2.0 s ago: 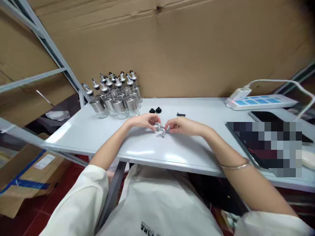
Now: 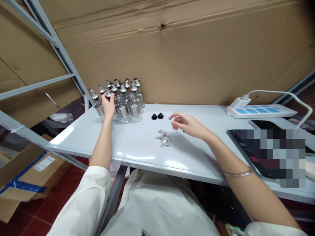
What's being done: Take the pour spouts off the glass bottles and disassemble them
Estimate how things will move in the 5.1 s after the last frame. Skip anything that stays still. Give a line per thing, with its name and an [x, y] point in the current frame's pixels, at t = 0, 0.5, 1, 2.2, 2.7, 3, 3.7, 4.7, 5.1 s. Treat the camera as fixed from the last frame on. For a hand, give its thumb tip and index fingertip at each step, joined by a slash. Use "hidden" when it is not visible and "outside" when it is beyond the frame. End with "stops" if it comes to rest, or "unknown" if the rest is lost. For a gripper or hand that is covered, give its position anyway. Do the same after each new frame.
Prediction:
glass bottle with steel sleeve: [114, 114] [114, 114] [119, 121] [179, 153] [179, 153] [179, 156] [178, 157] [180, 153] [158, 145]
steel pour spout: [108, 94] [106, 95] [108, 102] [185, 131] [184, 131] [184, 132] [187, 131] [199, 124] [213, 129]
black spout lever: hidden hidden hidden [186, 123] [189, 125] [190, 126] [197, 129] [206, 111] [223, 115]
black spout stopper: hidden hidden hidden hidden hidden hidden hidden [197, 132] [210, 136]
left hand: [112, 94]/[108, 93] [108, 92]/[107, 95] [111, 101]/[111, 103] [187, 135]/[190, 128] [191, 137]/[189, 126] [190, 137]/[194, 131] [190, 139]/[192, 132] [202, 146]/[195, 134] [174, 134]/[166, 129]
right hand: [172, 123]/[170, 122] [172, 123]/[170, 122] [172, 124]/[171, 124] [177, 136]/[177, 139] [187, 130]/[175, 120] [187, 130]/[178, 127] [196, 133]/[185, 128] [207, 111]/[199, 118] [222, 115]/[214, 122]

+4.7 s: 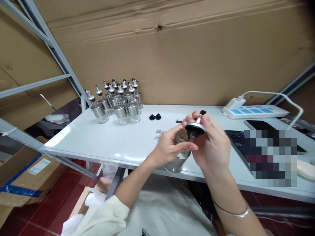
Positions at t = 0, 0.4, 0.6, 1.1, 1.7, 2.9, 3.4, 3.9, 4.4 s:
glass bottle with steel sleeve: [177, 155] [155, 147] [135, 136] [110, 119] hidden [111, 113] stops
steel pour spout: [196, 126] [209, 130] [206, 131] [205, 123] [177, 112] [166, 136] [170, 137] [168, 135] [168, 134]
black spout lever: [203, 113] [219, 117] [215, 118] [217, 108] [179, 100] [169, 128] [175, 130] [180, 122] [180, 124]
black spout stopper: [193, 133] [207, 137] [204, 137] [199, 129] [176, 117] [165, 140] [168, 141] [165, 139] [165, 139]
left hand: [198, 147]/[192, 136] [171, 136]/[163, 131] [140, 119]/[134, 118] [108, 102]/[105, 102] [109, 95]/[102, 89] [170, 140]/[165, 136] [173, 141]/[167, 141] [172, 140]/[168, 137] [172, 138]/[168, 135]
right hand: [203, 113]/[196, 119] [218, 117]/[210, 124] [217, 118]/[207, 125] [217, 110]/[210, 114] [176, 104]/[175, 106] [163, 135]/[166, 127] [174, 120]/[177, 128] [186, 121]/[182, 123] [184, 124]/[178, 121]

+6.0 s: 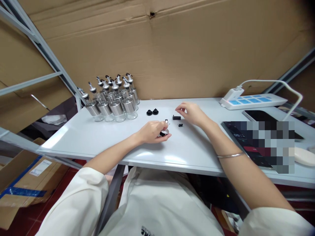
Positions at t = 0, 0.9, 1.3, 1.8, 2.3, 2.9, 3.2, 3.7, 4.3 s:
steel pour spout: [165, 129] [168, 127] [169, 126] [170, 126] [169, 123] [169, 125] [169, 124] [169, 119] [168, 120]
black spout stopper: [162, 134] hidden hidden hidden hidden hidden hidden hidden [165, 125]
left hand: [171, 135]/[166, 131] [172, 136]/[169, 133] [172, 136]/[171, 133] [172, 136]/[171, 133] [169, 131]/[171, 129] [172, 134]/[170, 130] [167, 128]/[170, 129] [166, 124]/[171, 123] [171, 130]/[164, 119]
right hand: [177, 111]/[175, 113] [170, 120]/[172, 123] [168, 119]/[173, 127] [166, 120]/[180, 124] [169, 114]/[176, 125] [167, 117]/[182, 121] [168, 119]/[182, 121] [168, 112]/[183, 117] [169, 109]/[179, 118]

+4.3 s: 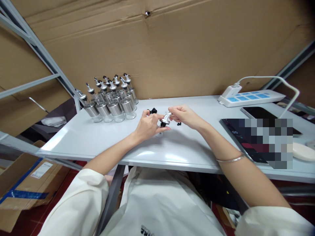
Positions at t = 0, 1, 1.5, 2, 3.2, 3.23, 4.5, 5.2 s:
steel pour spout: [166, 119] [160, 119] [162, 118] [160, 120] [158, 122] stops
small black spout cap: hidden hidden hidden hidden hidden hidden [174, 109] [179, 123]
black spout stopper: [163, 125] [157, 122] [161, 123] [158, 124] [157, 125] [157, 125] [159, 125] [159, 127]
left hand: [169, 129]/[162, 118] [167, 125]/[161, 115] [159, 112]/[161, 114] [162, 114]/[163, 121] [162, 116]/[159, 121] [162, 116]/[159, 121] [159, 115]/[157, 119] [160, 117]/[158, 120]
right hand: [167, 108]/[177, 116] [164, 111]/[166, 117] [165, 111]/[165, 116] [164, 114]/[160, 115] [162, 113]/[165, 121] [162, 113]/[165, 121] [177, 111]/[173, 112] [185, 124]/[182, 124]

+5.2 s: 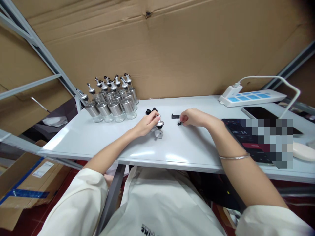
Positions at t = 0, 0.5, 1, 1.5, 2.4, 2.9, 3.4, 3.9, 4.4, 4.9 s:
steel pour spout: [160, 123] [161, 123] [161, 123] [161, 124] [162, 115] [161, 114] [161, 120] [157, 115] [157, 115] [160, 114]
black spout stopper: [159, 127] [160, 127] [160, 127] [160, 127] [159, 118] [156, 114] [157, 119] [154, 112] [153, 115] [156, 115]
left hand: [160, 117]/[158, 120] [161, 118]/[160, 120] [162, 119]/[160, 121] [162, 119]/[160, 121] [163, 122]/[157, 114] [157, 118]/[159, 113] [159, 121]/[158, 119] [155, 114]/[155, 117] [157, 109]/[153, 120] [159, 112]/[157, 119]
right hand: [186, 124]/[182, 124] [181, 126]/[178, 125] [179, 125]/[177, 125] [179, 124]/[179, 124] [165, 110]/[167, 112] [164, 114]/[164, 113] [161, 120]/[164, 126] [159, 116]/[159, 119] [161, 116]/[159, 117] [162, 114]/[163, 118]

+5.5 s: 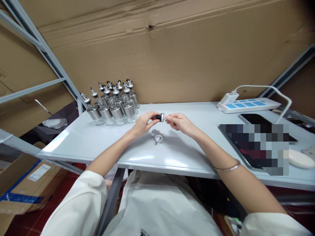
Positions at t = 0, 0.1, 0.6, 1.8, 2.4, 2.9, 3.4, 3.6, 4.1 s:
steel pour spout: [163, 117] [163, 118] [159, 120] [171, 137] [166, 136] stops
black spout stopper: [158, 117] [158, 118] [155, 117] [151, 119] stops
glass bottle with steel sleeve and spout: [94, 114] [94, 114] [94, 114] [94, 114] [94, 114] [94, 114] [95, 114] [98, 119] [121, 131]
left hand: [160, 120]/[160, 117] [160, 121]/[161, 117] [154, 117]/[153, 122] [151, 121]/[152, 117] [157, 140]/[157, 131] [132, 102]/[133, 103] [88, 102]/[83, 99] [87, 105]/[85, 102] [115, 115]/[117, 111]
right hand: [164, 116]/[169, 124] [163, 116]/[170, 124] [159, 121]/[167, 128] [170, 132]/[167, 134] [171, 136]/[165, 134] [174, 128]/[168, 126] [173, 123]/[168, 122] [173, 122]/[168, 121] [173, 120]/[169, 118]

